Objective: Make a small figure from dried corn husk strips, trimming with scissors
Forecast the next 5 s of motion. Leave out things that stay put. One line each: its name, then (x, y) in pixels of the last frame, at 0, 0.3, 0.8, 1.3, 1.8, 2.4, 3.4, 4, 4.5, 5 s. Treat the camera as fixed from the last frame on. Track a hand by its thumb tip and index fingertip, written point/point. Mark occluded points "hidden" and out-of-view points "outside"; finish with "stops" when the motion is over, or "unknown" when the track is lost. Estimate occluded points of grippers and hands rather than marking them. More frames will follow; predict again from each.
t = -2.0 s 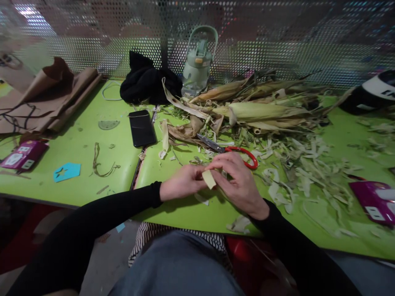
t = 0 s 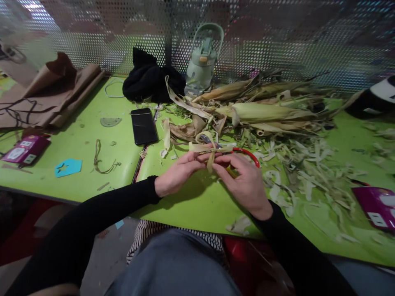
knotted pale corn husk strips: (212, 157) (211, 154) (214, 156) (208, 155) (209, 157) (215, 164) (206, 166) (210, 164) (211, 162) (209, 168)
left hand: (208, 166)/(216, 149) (211, 154)/(211, 149) (213, 157)/(212, 152) (210, 154)/(208, 149) (208, 153)/(216, 150) (217, 164)/(213, 159) (209, 176)/(212, 172) (213, 164)/(208, 172) (212, 164)/(209, 173) (217, 178)/(206, 186)
right hand: (214, 164)/(215, 164) (214, 163)/(219, 161) (224, 158)/(223, 154) (204, 180)/(195, 179) (203, 183)/(199, 182) (230, 163)/(231, 159) (211, 167)/(213, 165) (215, 168)/(215, 168) (216, 164)/(213, 163) (210, 172)/(206, 167)

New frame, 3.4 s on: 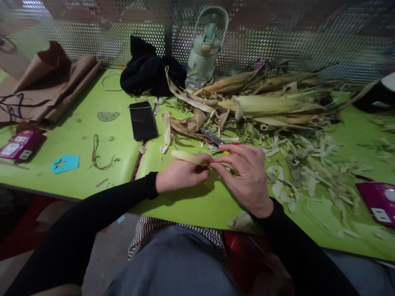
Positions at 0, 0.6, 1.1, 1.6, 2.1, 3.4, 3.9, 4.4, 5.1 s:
knotted pale corn husk strips: (207, 161) (213, 159) (214, 157) (211, 163) (216, 165) (215, 175) (215, 178) (216, 179) (216, 181)
left hand: (211, 172)/(213, 168) (215, 159)/(210, 168) (214, 159)/(211, 168) (220, 174)/(208, 182) (218, 175)/(213, 183) (210, 178)/(215, 176) (210, 182)/(217, 182) (211, 185)/(217, 184) (214, 177)/(218, 186)
right hand: (213, 162)/(215, 161) (217, 163)/(218, 164) (219, 160)/(216, 159) (212, 167)/(208, 162) (216, 163)/(215, 162) (221, 171)/(222, 175) (220, 175)/(220, 179) (221, 175)/(223, 180) (221, 177)/(219, 180)

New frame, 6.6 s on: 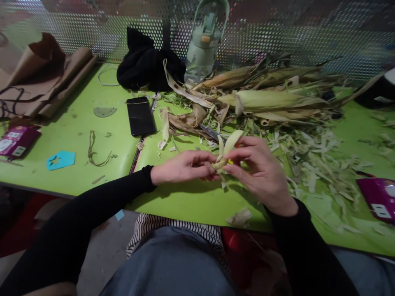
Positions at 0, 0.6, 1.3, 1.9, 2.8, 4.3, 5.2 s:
knotted pale corn husk strips: (219, 164) (220, 166) (208, 145) (213, 162) (221, 169) (213, 157) (214, 159)
left hand: (219, 172)/(219, 168) (215, 177)/(217, 177) (217, 145)/(216, 141) (221, 169)/(216, 162) (218, 174)/(217, 178) (216, 151)/(221, 164) (222, 164)/(217, 156)
right hand: (223, 162)/(221, 159) (218, 160)/(219, 162) (199, 174)/(205, 184) (227, 153)/(213, 153) (223, 163)/(226, 151) (232, 155)/(238, 145) (223, 159)/(218, 158)

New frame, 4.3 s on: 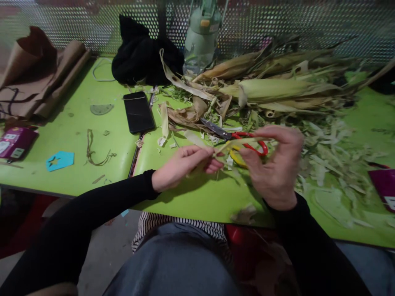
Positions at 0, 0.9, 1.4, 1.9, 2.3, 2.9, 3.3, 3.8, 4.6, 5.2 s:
knotted pale corn husk strips: (215, 153) (217, 155) (220, 156) (214, 151) (230, 155) (216, 142) (216, 141) (223, 146) (228, 147) (225, 146)
left hand: (219, 147)/(224, 160) (226, 160)/(220, 152) (225, 160)/(220, 157) (217, 150)/(218, 157) (221, 147)/(231, 149) (216, 142)/(217, 141) (217, 139)/(209, 138) (225, 152)/(219, 152) (229, 146)/(224, 159) (224, 144)/(217, 157)
right hand: (236, 150)/(242, 139) (227, 154)/(222, 153) (227, 160)/(231, 167) (223, 144)/(215, 144) (239, 140)/(224, 138) (222, 135)/(212, 136) (214, 140)/(214, 139) (220, 140)/(224, 141) (236, 135)/(235, 138) (227, 141)/(226, 145)

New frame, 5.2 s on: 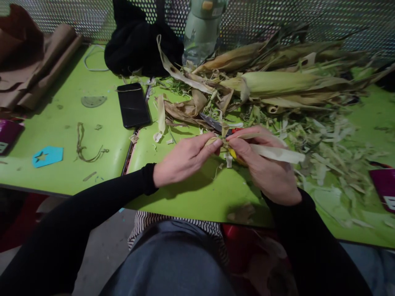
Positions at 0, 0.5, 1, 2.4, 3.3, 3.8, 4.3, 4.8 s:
knotted pale corn husk strips: (225, 142) (225, 143) (222, 141) (230, 156) (222, 145) stops
left hand: (224, 140)/(216, 154) (224, 144)/(217, 142) (221, 141)/(216, 141) (230, 163)/(225, 156) (221, 138)/(220, 144) (227, 143)/(221, 143) (227, 144)/(218, 138) (224, 150)/(217, 144)
right hand: (228, 136)/(226, 141) (229, 137)/(226, 138) (224, 135)/(223, 137) (235, 136)/(229, 144) (230, 139)/(229, 157) (212, 152)/(218, 154) (226, 143)/(223, 144) (292, 126)/(240, 150)

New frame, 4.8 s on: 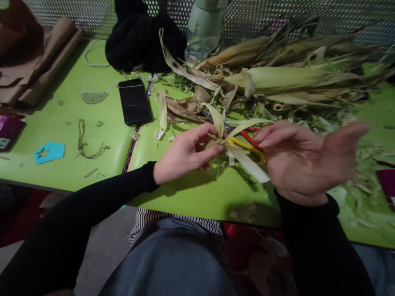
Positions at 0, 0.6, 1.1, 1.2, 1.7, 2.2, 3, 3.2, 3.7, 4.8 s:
knotted pale corn husk strips: (225, 142) (231, 153) (233, 152) (230, 153) (222, 142) (223, 142) (223, 147) (223, 149) (228, 149) (210, 130)
left hand: (228, 148)/(220, 142) (233, 161)/(227, 161) (239, 154)/(228, 165) (242, 148)/(225, 162) (220, 142)/(223, 142) (222, 142)/(213, 145) (223, 149)/(224, 140) (222, 152)/(216, 155) (223, 150)/(222, 153) (216, 125)/(214, 128)
right hand: (302, 123)/(245, 148) (228, 143)/(228, 142) (241, 131)/(231, 142) (250, 129)/(235, 142) (248, 123)/(231, 144) (223, 145)/(220, 151) (224, 146)/(228, 158) (224, 147)/(230, 161) (226, 155)/(235, 172) (208, 153)/(209, 156)

